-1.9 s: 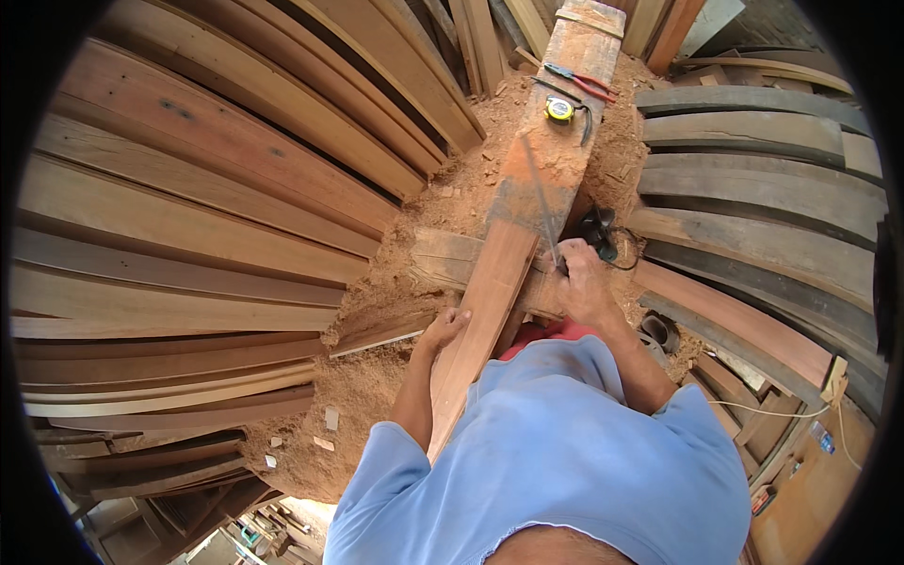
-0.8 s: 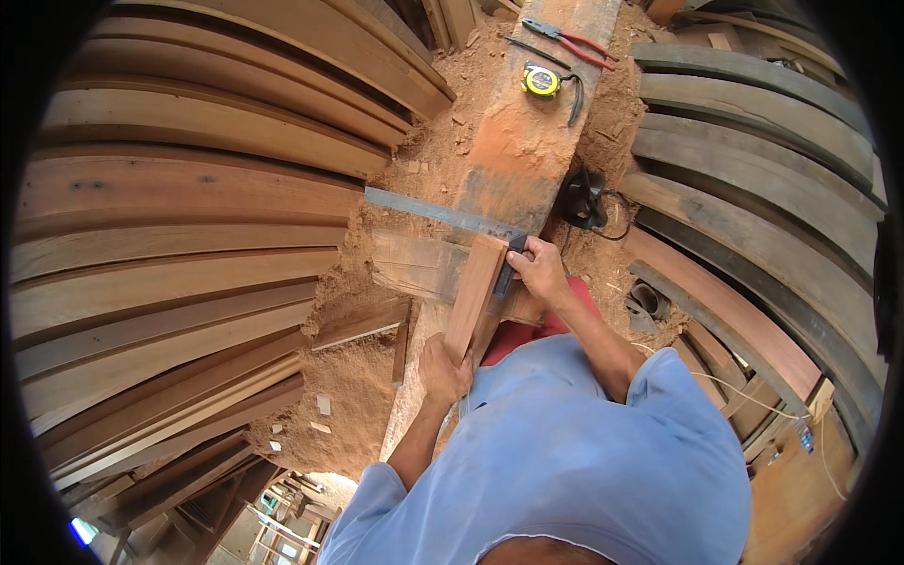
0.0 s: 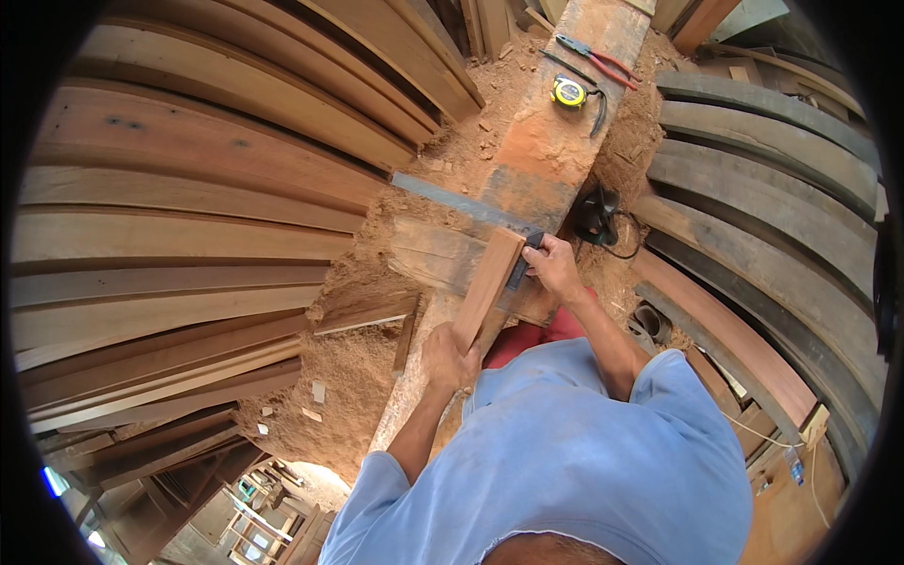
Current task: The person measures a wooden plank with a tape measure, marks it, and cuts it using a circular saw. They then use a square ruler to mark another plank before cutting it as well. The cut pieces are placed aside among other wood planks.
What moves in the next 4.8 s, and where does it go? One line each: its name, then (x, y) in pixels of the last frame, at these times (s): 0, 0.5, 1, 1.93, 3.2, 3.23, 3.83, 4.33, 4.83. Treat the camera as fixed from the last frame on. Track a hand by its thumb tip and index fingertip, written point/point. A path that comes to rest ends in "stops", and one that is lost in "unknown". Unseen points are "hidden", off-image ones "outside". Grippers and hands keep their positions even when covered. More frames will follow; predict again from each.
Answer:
long reddish wooden plank: (466, 325) (464, 327) (454, 363) (449, 379) (476, 340) (473, 340) (472, 323) (483, 324) (483, 327)
metal try square with black handle: (483, 212) (519, 189) (512, 181) (568, 184) (532, 218) (531, 218) (493, 208) (490, 209) (485, 213)
left hand: (474, 344)/(451, 325) (477, 349)/(455, 309) (433, 426)/(460, 413) (430, 429)/(425, 422) (490, 323)/(464, 302) (490, 326)/(465, 304) (487, 330)/(460, 321) (494, 331)/(469, 323) (495, 333)/(470, 323)
right hand: (524, 248)/(522, 247) (556, 232)/(551, 229) (518, 207)/(532, 210) (552, 200)/(564, 187) (563, 260)/(562, 255) (561, 259)/(560, 254) (530, 247)/(530, 246) stops

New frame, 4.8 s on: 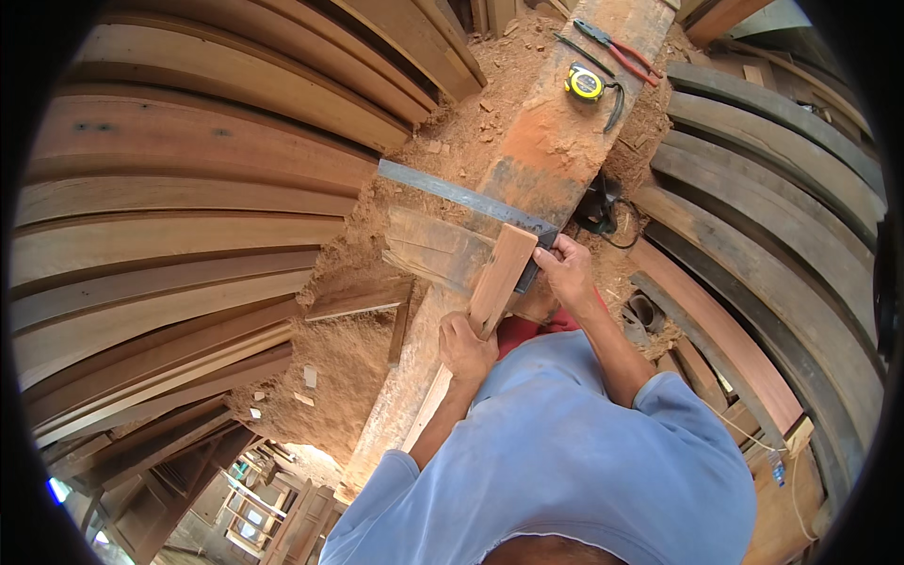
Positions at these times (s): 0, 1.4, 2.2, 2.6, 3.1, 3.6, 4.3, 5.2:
long reddish wooden plank: (480, 322) (458, 326) (455, 336) (446, 332) (454, 335) (441, 338) (430, 327) (433, 323)
metal try square with black handle: (487, 206) (495, 196) (491, 196) (493, 193) (567, 166) (524, 181) (515, 202) (519, 190)
left hand: (492, 328)/(468, 318) (451, 275)/(437, 285) (456, 275)/(437, 285) (493, 310)/(443, 277) (478, 337)/(449, 270) (468, 336)/(450, 264) (447, 343)/(422, 318) (431, 305)/(414, 313)
right hand: (536, 249)/(534, 248) (537, 238)/(535, 237) (534, 240)/(529, 235) (534, 240)/(528, 234) (572, 212)/(569, 210) (514, 211)/(519, 218) (502, 213)/(502, 205) (560, 237)/(556, 232)

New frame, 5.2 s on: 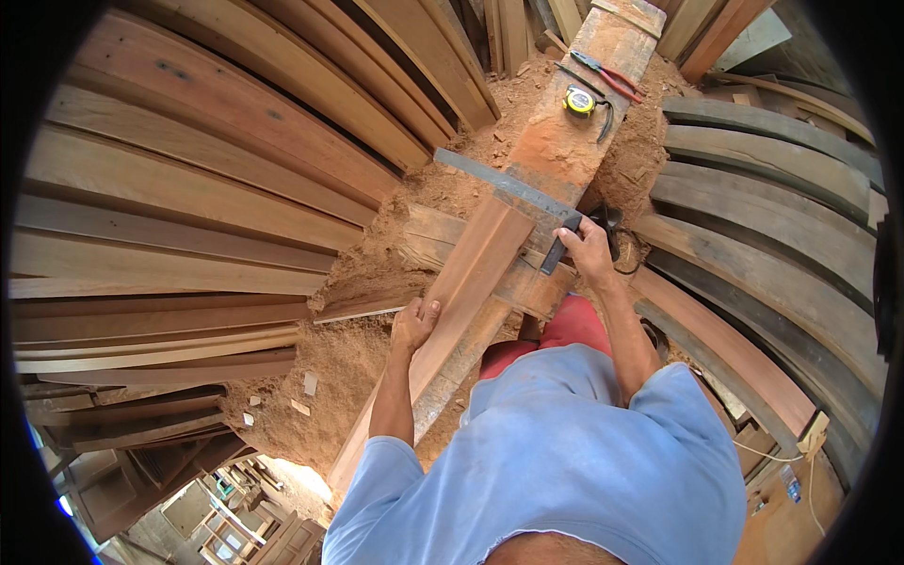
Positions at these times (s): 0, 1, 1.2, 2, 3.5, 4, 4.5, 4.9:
long reddish wooden plank: (439, 328) (461, 334) (460, 333) (475, 317) (474, 315) (448, 320) stops
metal try square with black handle: (523, 191) (521, 212) (522, 212) (515, 222) (549, 235) (530, 239) (540, 251) (546, 245)
left hand: (439, 304)/(422, 316) (452, 310)/(445, 320) (452, 310)/(444, 319) (466, 248)/(472, 243) (503, 222)/(504, 226) (489, 238)/(490, 233) (530, 292)/(527, 254) (512, 275)/(499, 243)
right hand: (560, 233)/(556, 229) (553, 255)/(551, 252) (553, 255)/(550, 251) (498, 288)/(512, 281) (520, 280)/(543, 275) (556, 262)/(565, 248) (568, 273)/(576, 258) (562, 265)/(568, 249)

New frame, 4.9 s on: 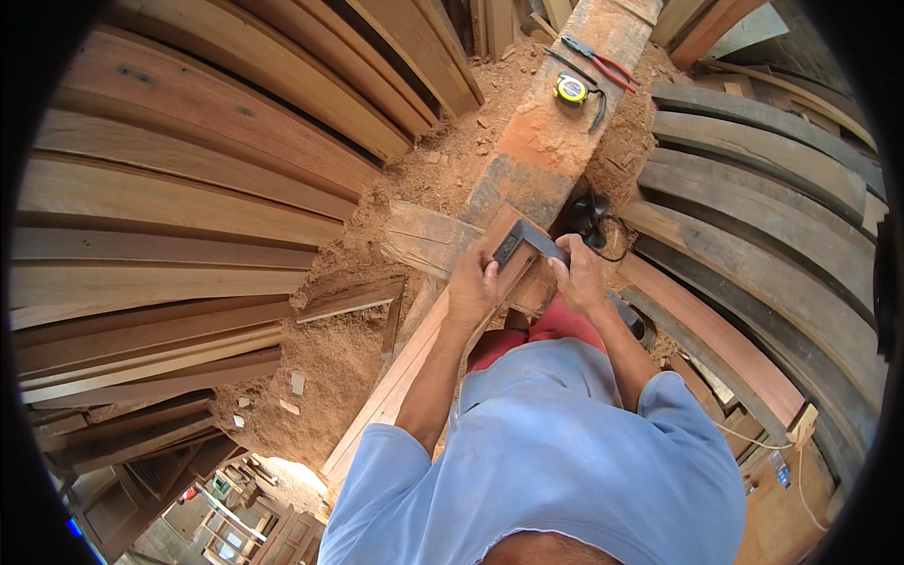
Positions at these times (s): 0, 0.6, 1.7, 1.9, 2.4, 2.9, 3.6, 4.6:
long reddish wooden plank: (431, 336) (431, 336) (459, 318) (457, 314) (452, 313) (447, 318) (438, 334) (438, 334)
metal try square with black handle: (537, 240) (530, 263) (517, 198) (510, 200) (509, 208) (516, 205) (494, 223) (496, 217)
left hand: (502, 271)/(488, 237) (505, 291)/(505, 286) (491, 306)/(466, 259) (492, 309)/(468, 261) (491, 315)/(467, 268) (493, 301)/(465, 263) (526, 289)/(525, 248) (528, 282)/(532, 246)
right hand: (554, 261)/(560, 244) (551, 276)/(564, 252) (549, 244)/(550, 242) (541, 247)/(541, 246) (539, 253)/(537, 250) (549, 256)/(547, 252) (529, 261)/(530, 267) (533, 257)/(534, 260)

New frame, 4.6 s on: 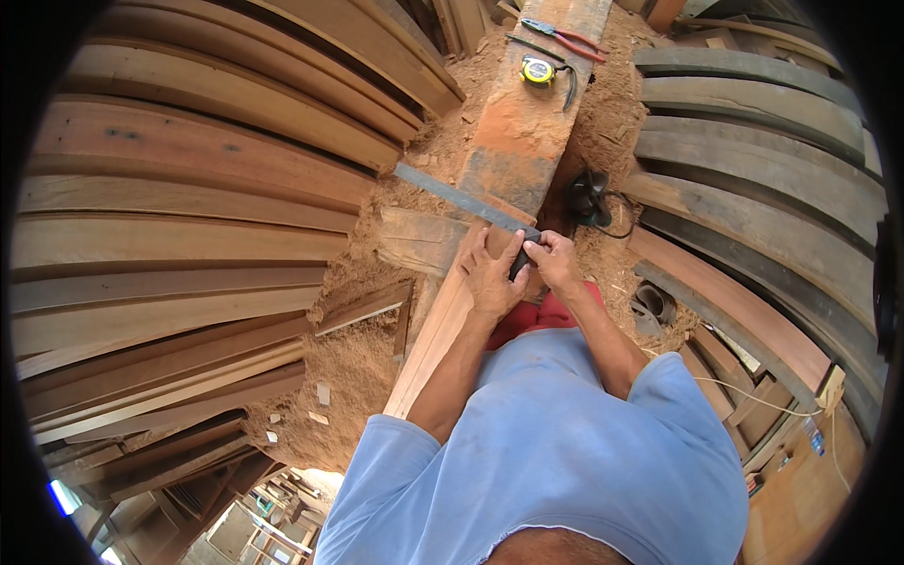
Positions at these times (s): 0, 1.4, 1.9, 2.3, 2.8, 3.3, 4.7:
metal try square with black handle: (483, 210) (481, 207) (469, 203) (471, 206) (467, 208) (475, 209) (515, 107)
dark pencil: (537, 49) (537, 49) (530, 48) (553, 53) (540, 213) (554, 224) hidden
left hand: (524, 270)/(522, 234) (526, 272)/(524, 237) (529, 278)/(527, 242) (529, 275)/(528, 238) (527, 266)/(527, 229) (529, 266)/(526, 231) (457, 343)/(433, 278)
right hand: (526, 245)/(528, 247) (565, 173)/(567, 173) (553, 51)/(549, 49) (549, 69)/(553, 66) (525, 213)/(519, 203) (547, 225)/(553, 229) (559, 118)/(561, 100)

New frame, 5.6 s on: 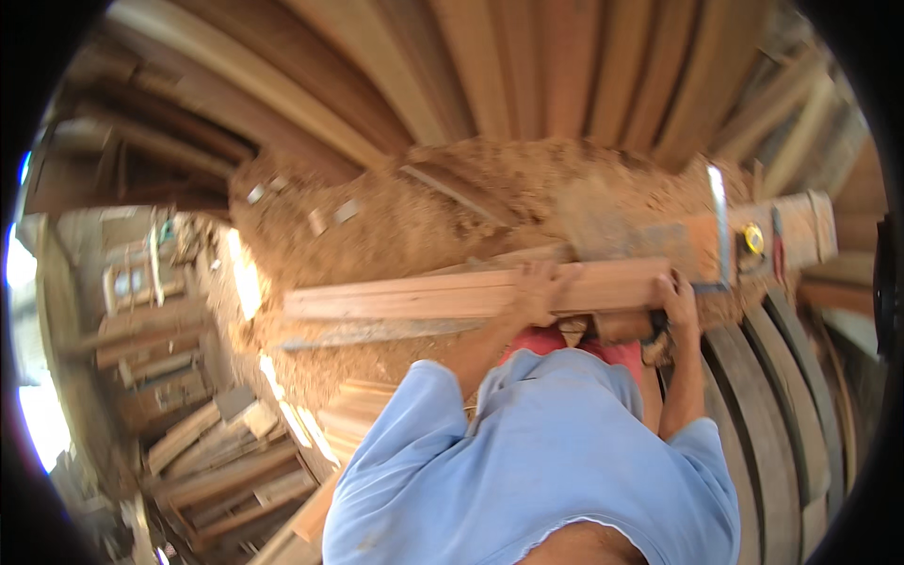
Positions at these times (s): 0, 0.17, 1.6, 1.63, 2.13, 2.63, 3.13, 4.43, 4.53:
long reddish wooden plank: (487, 294) (457, 294) (520, 284) (523, 281) (516, 280) (480, 288) (453, 294) (502, 299) (504, 301)
left hand: (555, 314)/(573, 265) (551, 297)/(526, 261) (412, 283)/(419, 295) (411, 280)/(418, 293) (405, 285)/(420, 295) (448, 282)/(449, 290) (444, 289)/(440, 305) (363, 303)/(374, 301) (366, 311)/(377, 306)
right hand: (662, 276)/(669, 269) (661, 263)/(669, 264) (691, 249)/(682, 260) (691, 250)/(680, 261) (687, 290)/(677, 290) (672, 263)/(661, 275) (677, 256)/(669, 263) (625, 282)/(631, 280) (633, 289)/(636, 290)

